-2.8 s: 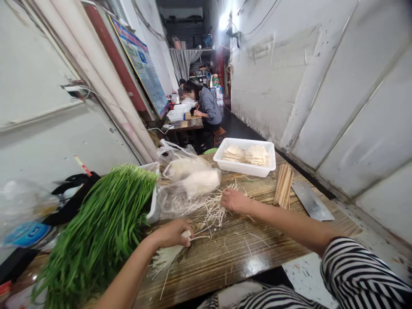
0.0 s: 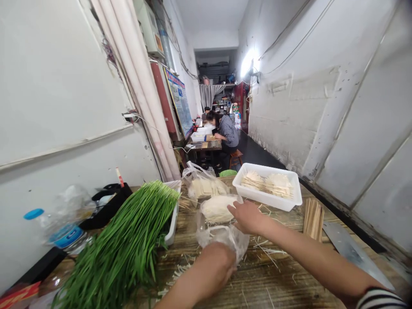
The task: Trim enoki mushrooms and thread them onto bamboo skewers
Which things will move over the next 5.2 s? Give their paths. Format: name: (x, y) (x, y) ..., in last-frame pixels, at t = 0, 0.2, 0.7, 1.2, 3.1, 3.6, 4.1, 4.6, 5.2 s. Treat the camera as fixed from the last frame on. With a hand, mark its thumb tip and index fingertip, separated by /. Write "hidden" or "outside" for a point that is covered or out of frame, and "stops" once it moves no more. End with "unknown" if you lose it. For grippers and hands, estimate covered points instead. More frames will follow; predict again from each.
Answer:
steel cleaver: (351, 252) (351, 252) (351, 252) (351, 252) (351, 252) (351, 252) (351, 252) (357, 265) (397, 277)
large enoki mushroom bundle: (219, 208) (220, 208) (215, 205) (211, 204) hidden hidden (208, 239) (254, 256) (261, 258)
clear plastic bag: (222, 233) (226, 226) (234, 232) (230, 233) (227, 239) (192, 222) (199, 225) stops
loose enoki strands: (261, 243) (261, 243) (261, 243) (261, 243) (261, 243) (261, 243) (259, 237) (258, 230) (258, 230)
left hand: (232, 270)/(231, 270) (243, 257)/(239, 256) (240, 211)/(239, 204) (237, 208)/(236, 201) unknown
right hand: (235, 219)/(230, 210) (238, 204)/(228, 195) (246, 205)/(242, 199) (246, 208)/(243, 202) (237, 228)/(238, 218) (192, 222)/(195, 220) unknown

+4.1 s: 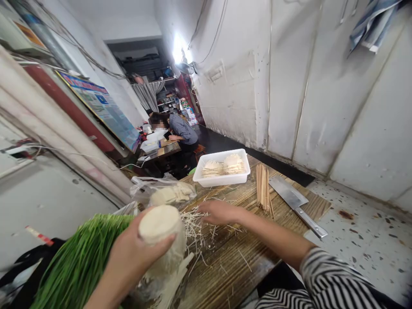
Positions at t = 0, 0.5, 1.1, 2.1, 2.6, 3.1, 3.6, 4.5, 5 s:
steel cleaver: (292, 197) (290, 196) (307, 192) (261, 229) (260, 232) (261, 232) (261, 235) (260, 237) (254, 228)
large enoki mushroom bundle: (162, 242) (220, 231) stops
left hand: (174, 231)/(160, 210) (240, 236)/(241, 214) (215, 214)/(212, 216) (237, 230)/(239, 212) (243, 234)/(241, 212) (247, 236)/(242, 212) stops

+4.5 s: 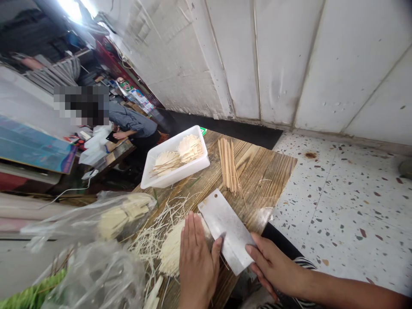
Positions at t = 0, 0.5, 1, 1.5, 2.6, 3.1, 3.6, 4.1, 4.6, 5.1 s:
steel cleaver: (229, 233) (219, 226) (216, 229) (214, 238) outside (189, 236) (225, 231) (227, 231) (228, 235) (230, 236)
enoki slice: hidden hidden hidden hidden outside outside (147, 302) stops
left hand: (217, 238)/(200, 216) (215, 235)/(198, 214) (214, 233)/(195, 213) (215, 236)/(195, 215) outside/(106, 306) (162, 277)/(142, 270) (206, 233)/(189, 213) (212, 234)/(196, 213) stops
right hand: (240, 247)/(243, 253) (231, 241)/(238, 247) (224, 241)/(230, 243) (216, 250)/(224, 249) outside (203, 262)/(214, 262) (238, 244)/(243, 249) (239, 245)/(245, 251) (239, 250)/(246, 253) (240, 252)/(245, 253)

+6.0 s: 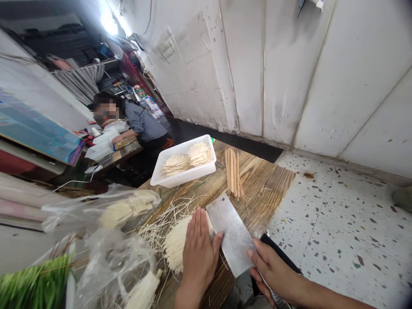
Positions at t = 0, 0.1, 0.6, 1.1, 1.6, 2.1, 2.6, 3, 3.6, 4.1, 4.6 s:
steel cleaver: (232, 236) (232, 236) (226, 230) (226, 235) (222, 242) (158, 274) (148, 305) (215, 224) (230, 229) (231, 230) (232, 232)
enoki slice: hidden hidden hidden hidden hidden (117, 281) outside outside (129, 297) stops
right hand: (241, 249)/(243, 254) (241, 249)/(244, 254) (233, 243)/(239, 246) (229, 244)/(236, 247) (221, 250)/(228, 251) (151, 308)/(172, 289) (161, 308)/outside (226, 244)/(231, 249) (242, 241)/(245, 250) stops

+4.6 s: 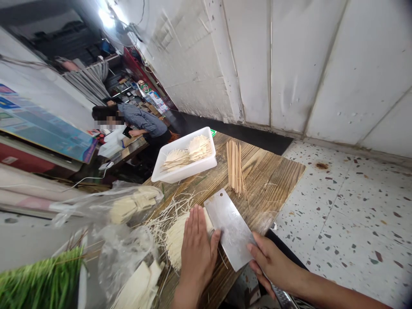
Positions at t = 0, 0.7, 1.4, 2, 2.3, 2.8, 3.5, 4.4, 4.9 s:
steel cleaver: (231, 232) (229, 234) (211, 220) (138, 258) (121, 299) (177, 234) (230, 221) (229, 224) (229, 225)
enoki slice: hidden hidden hidden (92, 277) outside (136, 278) (126, 294) stops
right hand: (241, 245)/(246, 251) (234, 245)/(241, 250) (213, 235)/(221, 236) (130, 298)/(155, 282) outside (192, 259)/(199, 260) (239, 232)/(246, 239) (239, 235)/(246, 243) (238, 237)/(244, 246)

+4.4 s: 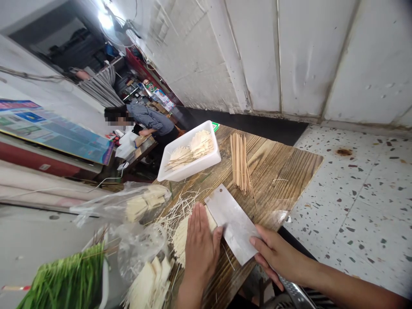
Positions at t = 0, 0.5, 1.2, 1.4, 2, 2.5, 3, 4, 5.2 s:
steel cleaver: (234, 226) (234, 227) (232, 232) (221, 222) (214, 221) (131, 262) (142, 287) (232, 216) (231, 220)
enoki slice: hidden hidden hidden hidden hidden outside outside (136, 284) (136, 284)
left hand: (217, 228)/(204, 207) (218, 227)/(205, 205) (218, 226)/(205, 206) (216, 225)/(202, 205) (215, 222)/(202, 204) (136, 263)/(115, 233) (145, 291)/(136, 273) (215, 224)/(201, 205) (214, 224)/(201, 205)
right hand: (245, 239)/(253, 247) (244, 240)/(252, 249) (239, 244)/(245, 248) (228, 235)/(232, 237) (214, 236)/(217, 236) (125, 299)/(145, 287) (154, 304)/outside (242, 228)/(250, 233) (240, 232)/(249, 237)

